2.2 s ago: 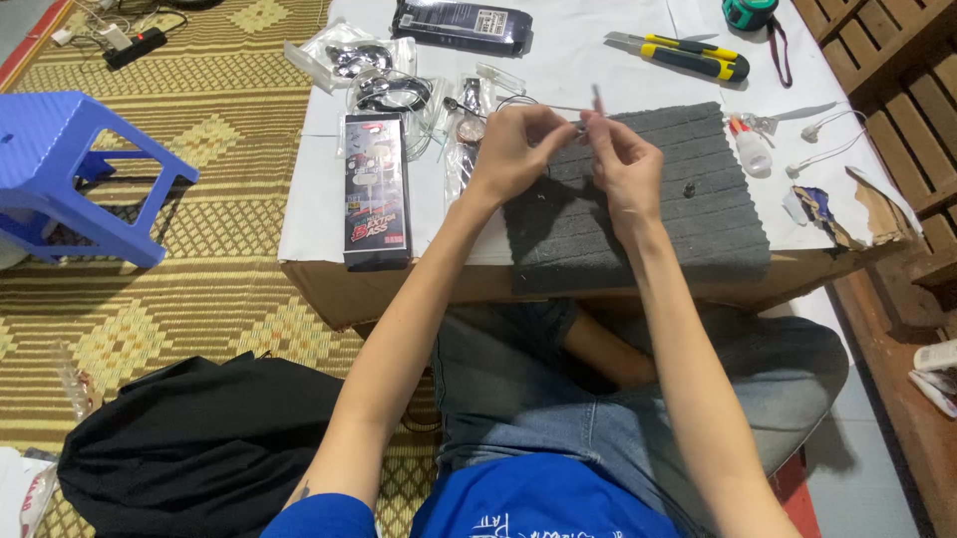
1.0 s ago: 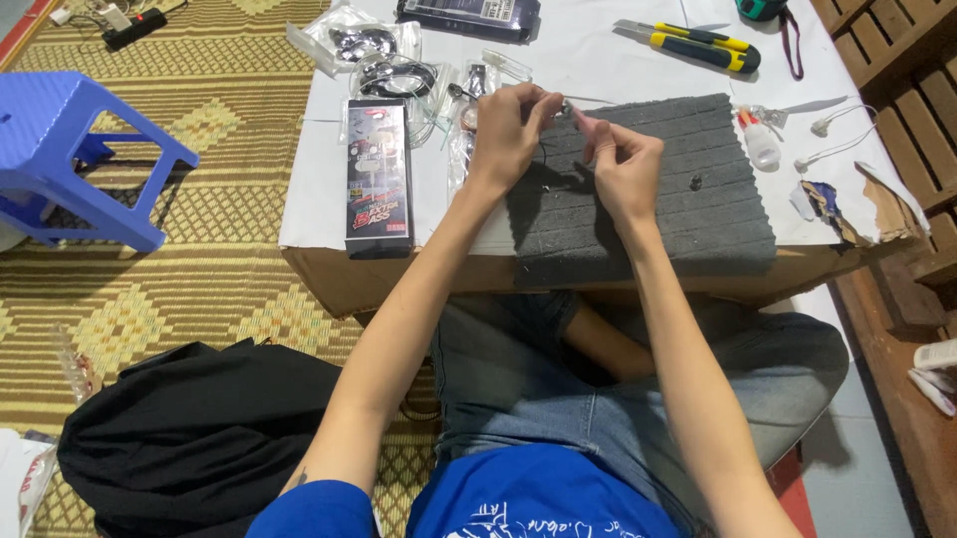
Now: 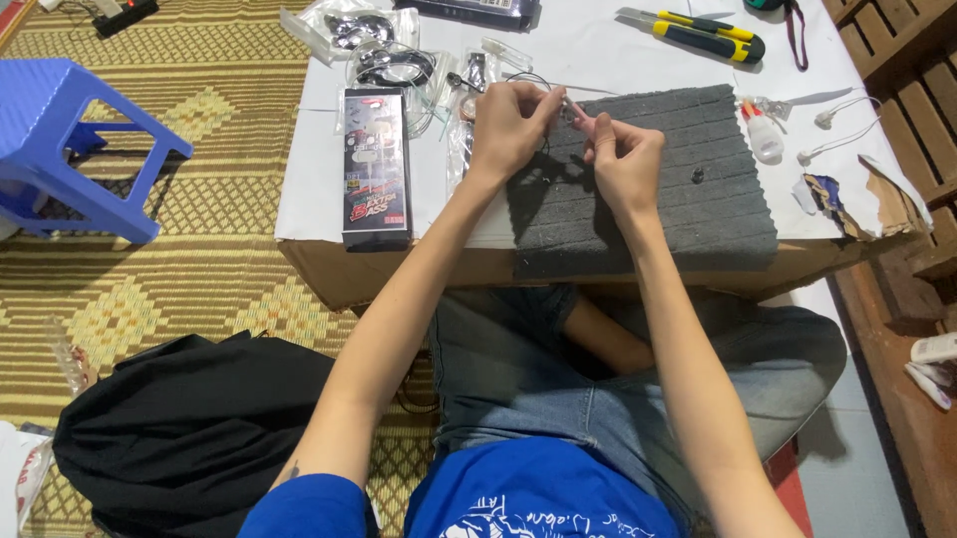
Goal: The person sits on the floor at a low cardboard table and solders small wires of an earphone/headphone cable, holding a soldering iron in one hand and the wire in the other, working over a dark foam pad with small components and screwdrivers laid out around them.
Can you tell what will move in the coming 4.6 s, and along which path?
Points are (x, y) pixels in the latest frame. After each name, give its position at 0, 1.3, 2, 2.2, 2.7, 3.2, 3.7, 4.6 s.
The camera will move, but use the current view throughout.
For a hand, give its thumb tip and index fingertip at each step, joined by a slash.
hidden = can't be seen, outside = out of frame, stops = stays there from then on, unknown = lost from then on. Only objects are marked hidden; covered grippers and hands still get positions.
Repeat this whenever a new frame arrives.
pink pen-shaped tool: (586, 120) (590, 111) (592, 110) (592, 111) (592, 110) (591, 111) (599, 105) (602, 101)
left hand: (564, 93)/(563, 113) (564, 93)/(562, 87) (561, 101)/(562, 93) (558, 102)/(560, 97) (559, 103)/(560, 97) (558, 101)/(563, 85) (554, 90)/(556, 90) (553, 93)/(552, 103)
right hand: (593, 116)/(577, 122) (593, 112)/(589, 105) (599, 105)/(584, 106) (587, 111)/(593, 94) (583, 116)/(590, 96) (588, 121)/(589, 99) (599, 102)/(590, 101) (603, 100)/(597, 98)

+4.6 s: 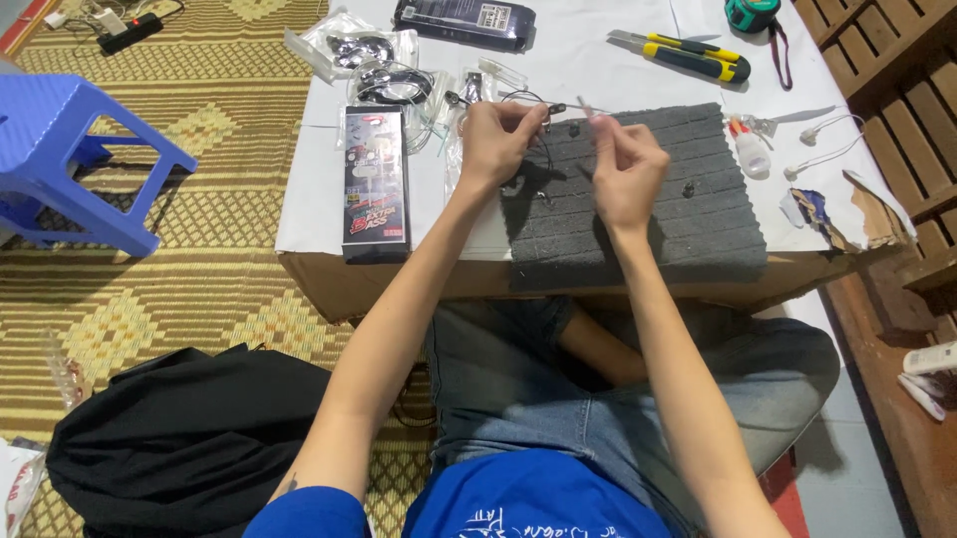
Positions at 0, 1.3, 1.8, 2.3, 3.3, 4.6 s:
pink pen-shaped tool: (594, 120) (577, 128) (578, 128) (577, 128) (576, 132) (581, 134)
left hand: (547, 112)/(546, 121) (542, 115)/(545, 111) (543, 114)/(548, 109) (545, 115)/(550, 108) (543, 120)/(550, 112) (543, 108)/(549, 100)
right hand: (595, 118)/(589, 117) (576, 130)/(578, 123) (574, 135)/(577, 122) (581, 127)/(570, 127) (581, 145)/(577, 124) (568, 141)/(580, 120)

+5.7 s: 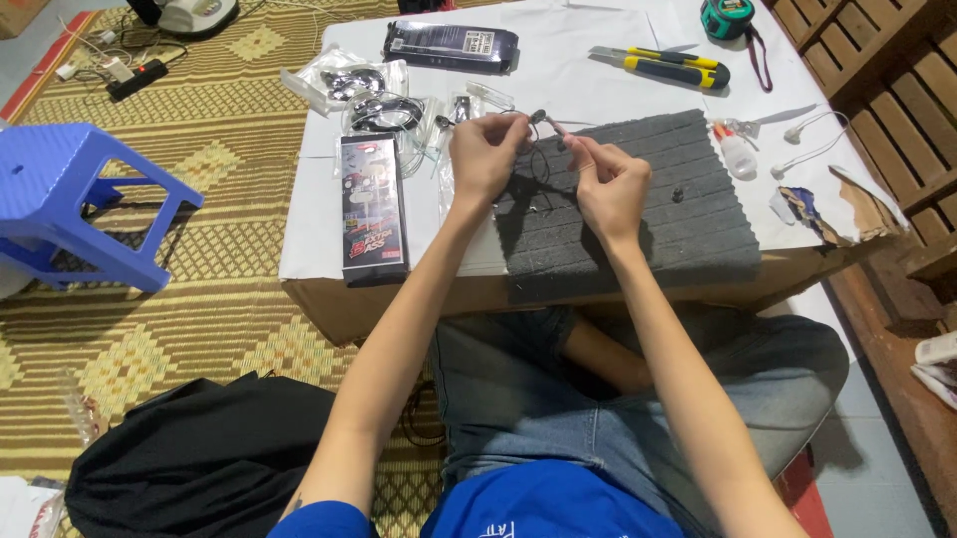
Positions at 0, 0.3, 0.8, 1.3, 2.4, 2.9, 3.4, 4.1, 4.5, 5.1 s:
black wired earphones: (541, 164) (541, 165) (543, 168) (531, 165) (546, 161) (583, 80) (605, 104) (627, 127) (583, 105) (633, 116)
pink pen-shaped tool: (567, 139) (566, 141) (560, 149) (560, 145) (570, 147) (694, 53) (721, 53) (743, 52) (600, 70) (614, 105)
small clear spray bottle: (490, 96) (490, 96) (490, 96) (490, 96) (490, 96) (490, 96) (490, 96) (490, 96) (490, 96) (489, 73)
left hand: (529, 121)/(528, 118) (535, 125)/(536, 118) (534, 129)/(537, 116) (516, 121)/(516, 109) (554, 155)/(568, 142) (505, 74)/(506, 73) outside/(433, 15) (500, 92)/(496, 107) (499, 119)/(494, 129) (507, 128)/(504, 130)
right hand: (569, 140)/(566, 132) (569, 141)/(567, 131) (565, 147)/(558, 143) (557, 160)/(567, 143) (582, 136)/(564, 131) (688, 48)/(671, 45) outside (735, 41)/(759, 53) (598, 72)/(598, 62) (497, 85)/(496, 73)

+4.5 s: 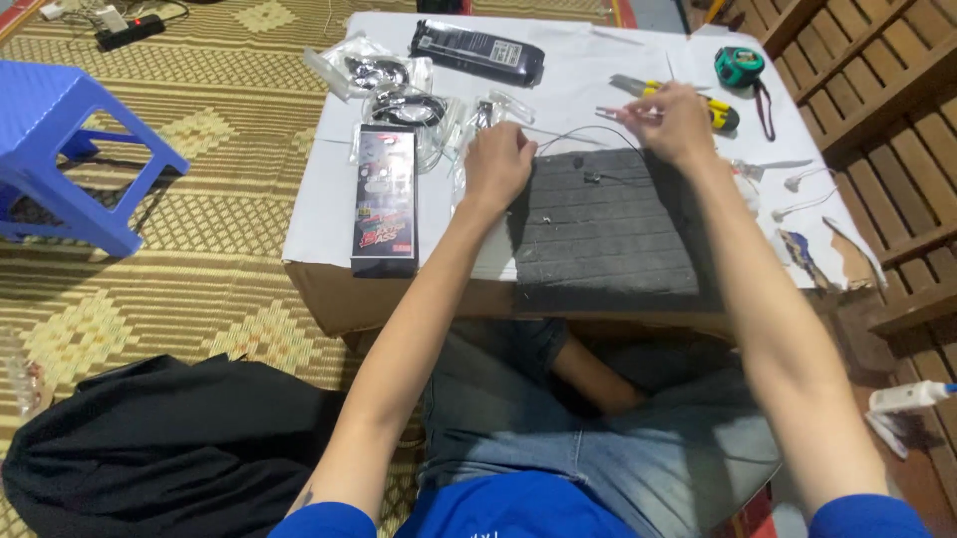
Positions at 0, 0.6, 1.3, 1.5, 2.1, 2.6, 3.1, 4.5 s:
black wired earphones: (613, 145) (657, 162) (687, 170) (689, 170) (670, 171) (670, 169) (685, 171) (628, 164)
pink pen-shaped tool: (636, 115) (669, 156) stops
small clear spray bottle: (513, 108) (527, 98) (609, 153) (607, 151) (580, 165) (582, 164) (605, 156) (755, 147)
left hand: (530, 143)/(523, 152) (535, 153)/(531, 155) (538, 156)/(532, 158) (539, 155)/(534, 158) (563, 164)/(571, 165) (566, 166)/(566, 163) (548, 136)/(551, 133) (503, 98)/(506, 101)
right hand: (627, 116)/(628, 106) (533, 111)/(534, 100) (615, 163)/(592, 125) (611, 163)/(598, 117) (567, 168)/(555, 147) (578, 169)/(570, 152) (604, 158)/(593, 140) (758, 161)/(746, 128)

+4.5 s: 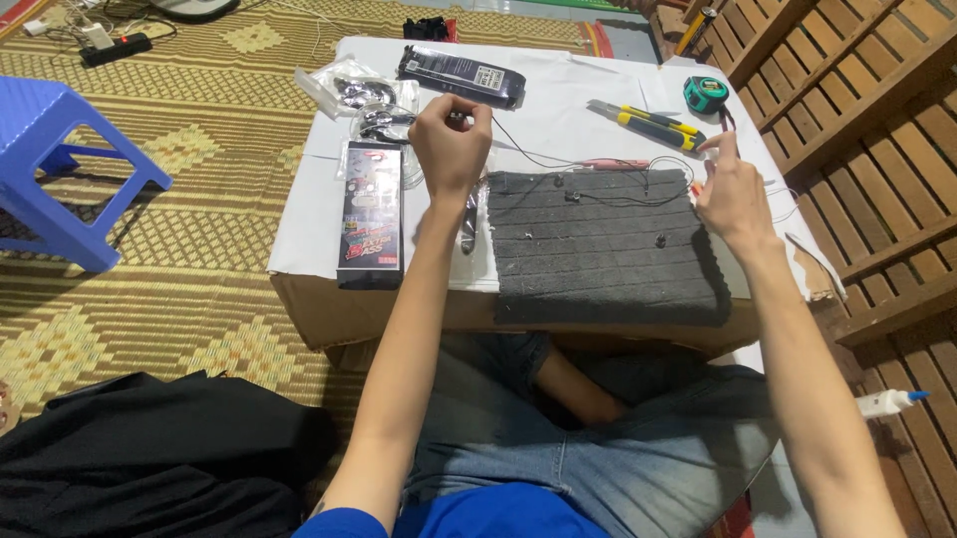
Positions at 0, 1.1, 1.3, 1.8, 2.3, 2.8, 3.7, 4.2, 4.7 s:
black wired earphones: (598, 176) (541, 176) (642, 191) (526, 158) (558, 167) (570, 174) (641, 185) (653, 190) (655, 191)
pink pen-shaped tool: (615, 163) (615, 163) (615, 163) (615, 163) (620, 166) (625, 169) (601, 161) (616, 142) (611, 147)
small clear spray bottle: (709, 158) (560, 140) (533, 109) (533, 158) stops
left hand: (481, 114)/(484, 116) (505, 124)/(504, 131) (510, 126)/(509, 134) (494, 117)/(496, 116) (482, 106)/(484, 103) (488, 109)/(492, 107) (534, 148)/(538, 113) (555, 166)/(545, 146) (550, 152)/(545, 137)
right hand: (718, 176)/(706, 146) (570, 141)/(582, 121) (527, 113)/(532, 101) (546, 162)/(549, 154) (582, 172)/(581, 167) (604, 170)/(609, 159) (572, 154)/(555, 155) (571, 146)/(564, 143) (569, 153)/(564, 147)

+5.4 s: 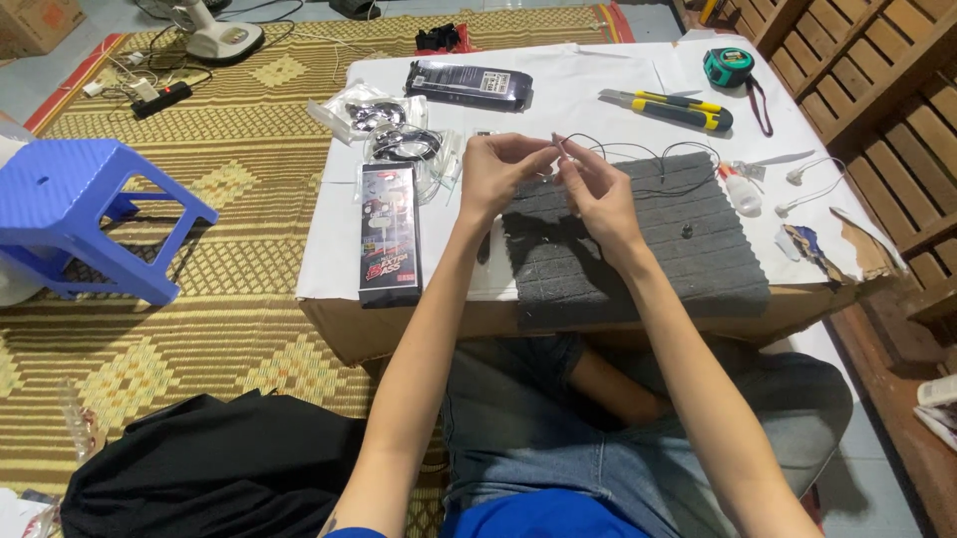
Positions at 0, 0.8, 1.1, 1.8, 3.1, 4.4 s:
black wired earphones: (655, 161) (655, 163) (660, 162) (607, 163) (642, 162) (646, 140)
pink pen-shaped tool: (568, 155) (577, 152) (593, 145) (628, 157) (552, 152) (711, 120)
left hand: (557, 151)/(548, 140) (560, 149)/(548, 141) (553, 139)/(542, 135) (516, 116)/(507, 103) (544, 142)/(523, 110) (465, 110)/(447, 95)
right hand: (562, 164)/(559, 139) (573, 157)/(575, 132) (595, 144)/(595, 128) (625, 152)/(622, 157) (557, 150)/(554, 132) (717, 109)/(712, 100)

